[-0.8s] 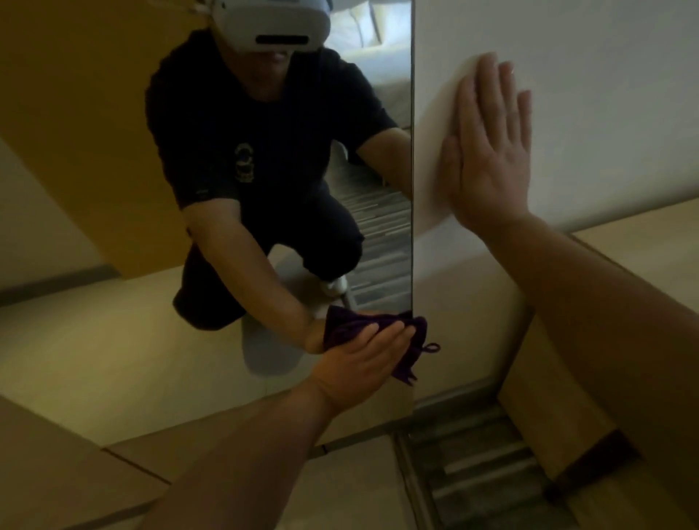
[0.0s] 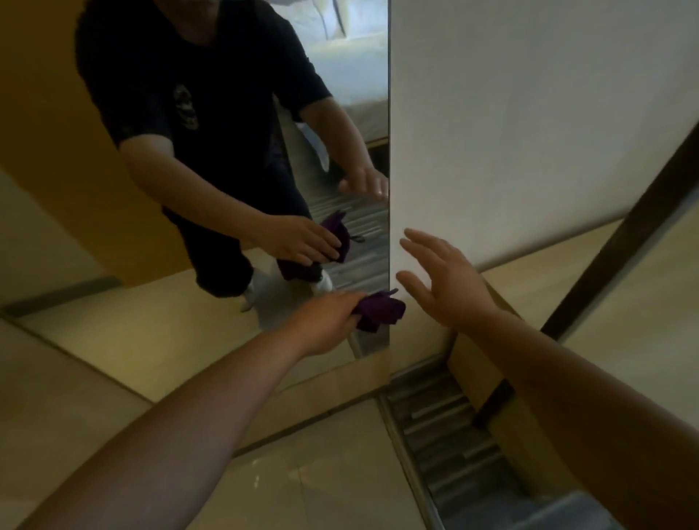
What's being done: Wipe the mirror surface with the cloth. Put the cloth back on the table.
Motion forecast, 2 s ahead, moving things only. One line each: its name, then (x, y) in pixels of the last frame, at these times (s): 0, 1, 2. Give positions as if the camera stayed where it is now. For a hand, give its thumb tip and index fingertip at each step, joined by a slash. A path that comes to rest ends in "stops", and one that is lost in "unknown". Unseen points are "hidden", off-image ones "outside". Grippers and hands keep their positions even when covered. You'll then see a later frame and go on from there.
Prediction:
purple cloth: (378, 310) outside (697, 336)
left hand: (363, 309)/(376, 295) outside (656, 352)/(664, 337)
right hand: (397, 273)/(400, 239) outside outside

